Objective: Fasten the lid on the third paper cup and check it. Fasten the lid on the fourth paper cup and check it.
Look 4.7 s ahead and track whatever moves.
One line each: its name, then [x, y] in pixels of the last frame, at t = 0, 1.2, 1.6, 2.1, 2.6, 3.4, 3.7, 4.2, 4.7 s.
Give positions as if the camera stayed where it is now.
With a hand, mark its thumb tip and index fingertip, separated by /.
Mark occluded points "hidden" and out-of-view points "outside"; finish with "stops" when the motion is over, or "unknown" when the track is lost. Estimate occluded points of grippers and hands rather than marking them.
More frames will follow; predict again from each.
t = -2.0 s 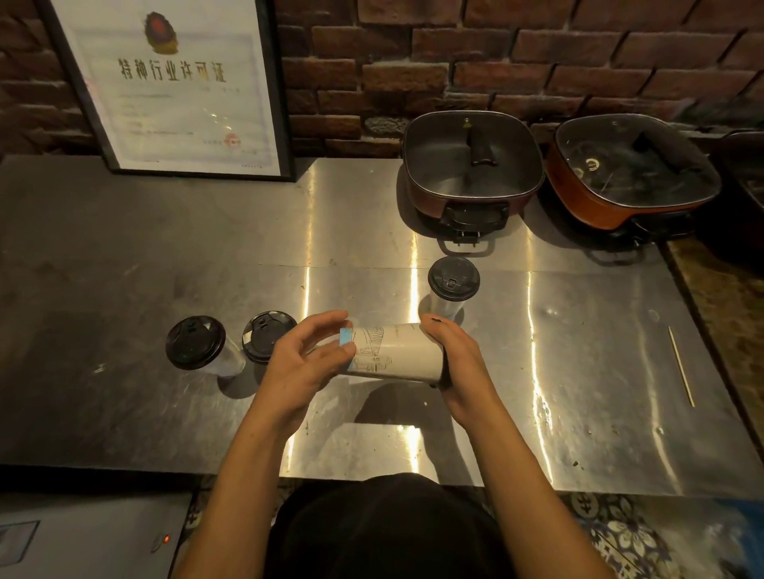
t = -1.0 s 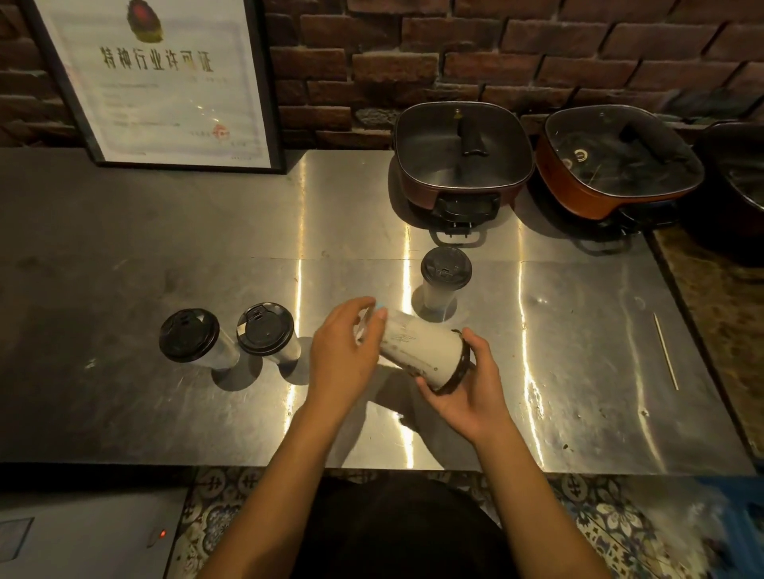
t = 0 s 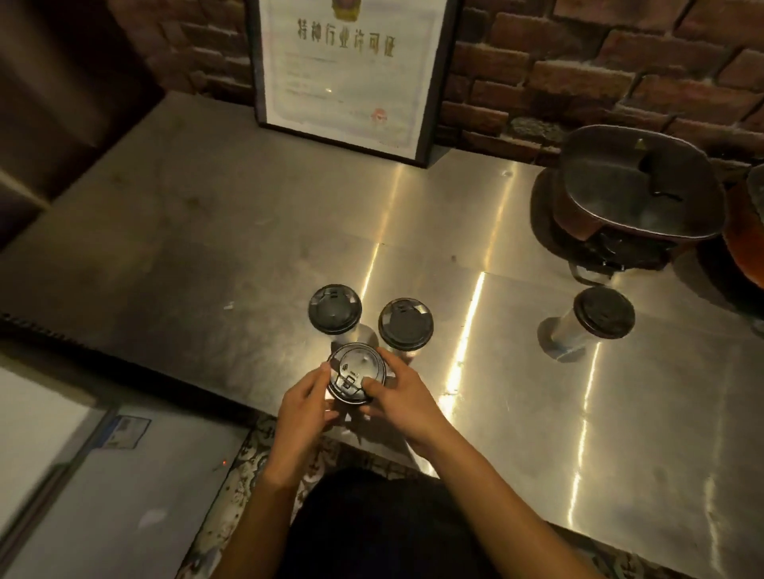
white paper cup with black lid: [357, 375] [322, 371] stops
white paper cup with black lid: [592, 321] [592, 321] [592, 321] [596, 323] [551, 383] [537, 408] [532, 408] [531, 413] [535, 399]
left hand: [328, 368]/[345, 369] [307, 318]/[307, 306] [527, 286]/[531, 280] [601, 305]/[581, 295] [543, 369]/[541, 369] [541, 348]/[548, 369] [528, 356]/[545, 386] [580, 360]/[551, 376] [539, 367]/[548, 383]
right hand: [362, 384]/[368, 347] [381, 370]/[387, 401] [626, 330]/[594, 321] [637, 314]/[643, 303] [593, 381]/[590, 361] [571, 358]/[543, 374] [567, 367]/[548, 390] [579, 386]/[545, 385] [571, 380]/[541, 385]

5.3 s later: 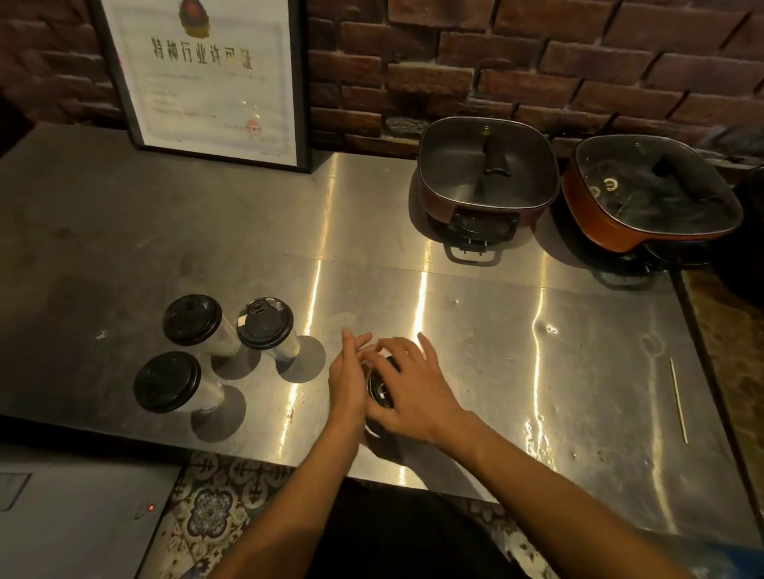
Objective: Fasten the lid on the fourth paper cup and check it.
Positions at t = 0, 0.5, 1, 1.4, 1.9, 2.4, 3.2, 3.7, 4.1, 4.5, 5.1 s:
white paper cup with black lid: [382, 384] [380, 379] [420, 385] [418, 381] [417, 377] [420, 378] [427, 384] stops
left hand: [348, 331]/[374, 333] [350, 347]/[372, 352] [387, 354]/[386, 361] [385, 368]/[383, 359] [386, 358]/[383, 353] [391, 368]/[386, 351] [394, 365]/[394, 358] [394, 365]/[394, 354] [397, 376]/[393, 355] [393, 368]/[392, 354] [391, 369]/[389, 344]
right hand: [360, 393]/[365, 356] [366, 393]/[368, 365] [447, 354]/[444, 363] [442, 352]/[437, 353] [444, 346]/[437, 349] [446, 348]/[439, 347] [456, 350]/[449, 348] [457, 352]/[448, 354] [461, 351]/[453, 350] stops

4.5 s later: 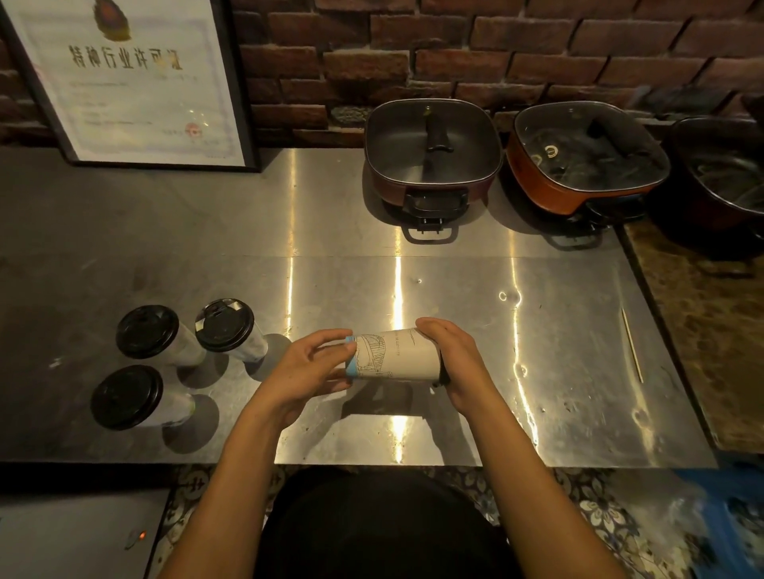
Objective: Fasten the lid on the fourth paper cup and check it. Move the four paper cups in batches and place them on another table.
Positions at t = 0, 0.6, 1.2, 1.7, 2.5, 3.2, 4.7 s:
white paper cup with black lid: [141, 400] [141, 400] [141, 400] [141, 400] [141, 400] [141, 400] [234, 422]
white paper cup with black lid: [395, 356] [391, 355] [422, 359] [322, 341] [207, 394] [204, 390] [316, 459]
left hand: [355, 349]/[355, 337] [353, 351]/[350, 327] [441, 340]/[431, 304] [294, 367]/[297, 349] [177, 398]/[189, 386] [174, 400]/[186, 405] [254, 460]/[241, 401]
right hand: [419, 322]/[413, 321] [418, 322]/[410, 323] [440, 343]/[415, 346] [350, 336]/[342, 329] [229, 397]/[223, 375] [222, 395]/[232, 378] [269, 465]/[328, 446]

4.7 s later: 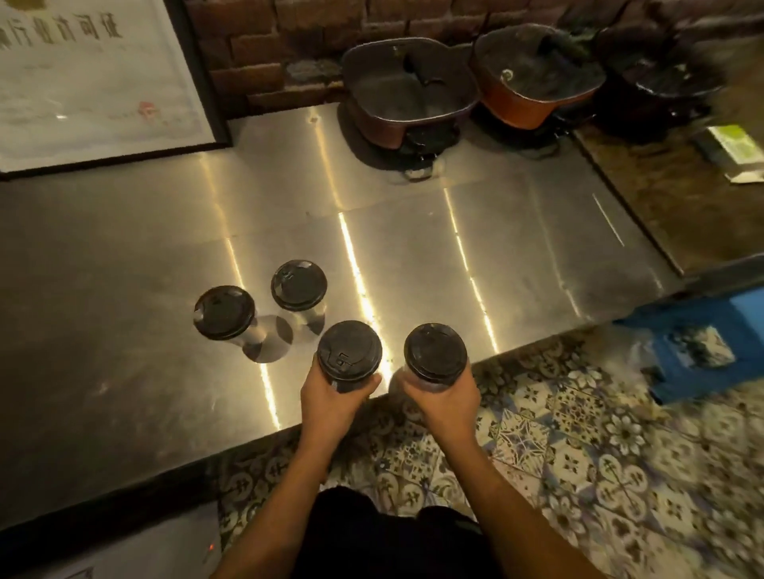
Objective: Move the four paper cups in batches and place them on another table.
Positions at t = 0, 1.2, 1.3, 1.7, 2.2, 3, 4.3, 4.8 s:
white paper cup with black lid: [349, 361] outside outside outside hidden hidden hidden hidden
white paper cup with black lid: [433, 362] outside outside outside hidden hidden hidden hidden
left hand: [380, 383]/[343, 344] outside outside outside unknown
right hand: [398, 380]/[436, 351] outside outside outside unknown

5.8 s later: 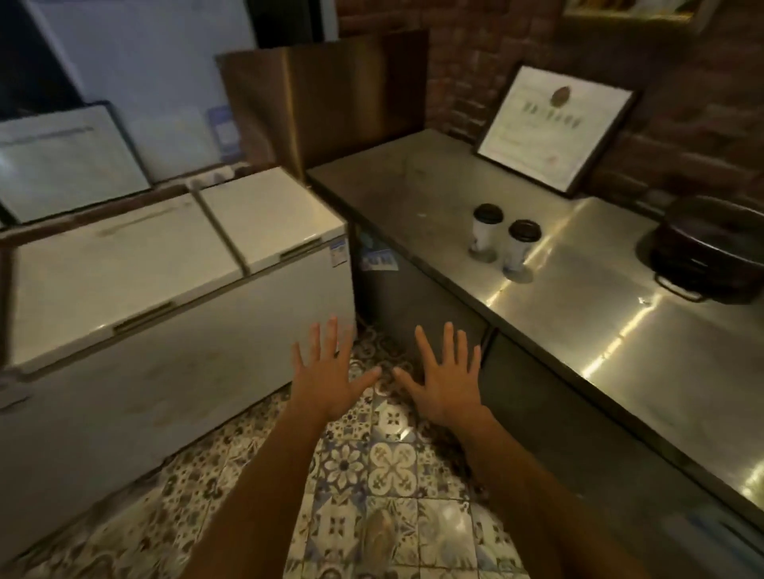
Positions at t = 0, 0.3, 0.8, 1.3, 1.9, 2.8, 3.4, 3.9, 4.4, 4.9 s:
white paper cup with black lid: [485, 229] [485, 229] [485, 229] [485, 229] [465, 200] [92, 257] hidden hidden hidden hidden
white paper cup with black lid: [519, 246] [519, 246] [519, 246] [519, 246] [503, 204] [186, 210] outside hidden hidden hidden
left hand: [379, 365]/[349, 324] [433, 295]/[412, 258] [483, 248]/[460, 234] [500, 240]/[467, 229] [482, 204]/[461, 202] [131, 245]/[92, 259] unknown
right hand: [397, 366]/[422, 324] [448, 301]/[478, 275] [496, 269]/[532, 263] [499, 246]/[539, 248] [488, 206]/[506, 205] [169, 231]/[191, 211] outside unknown

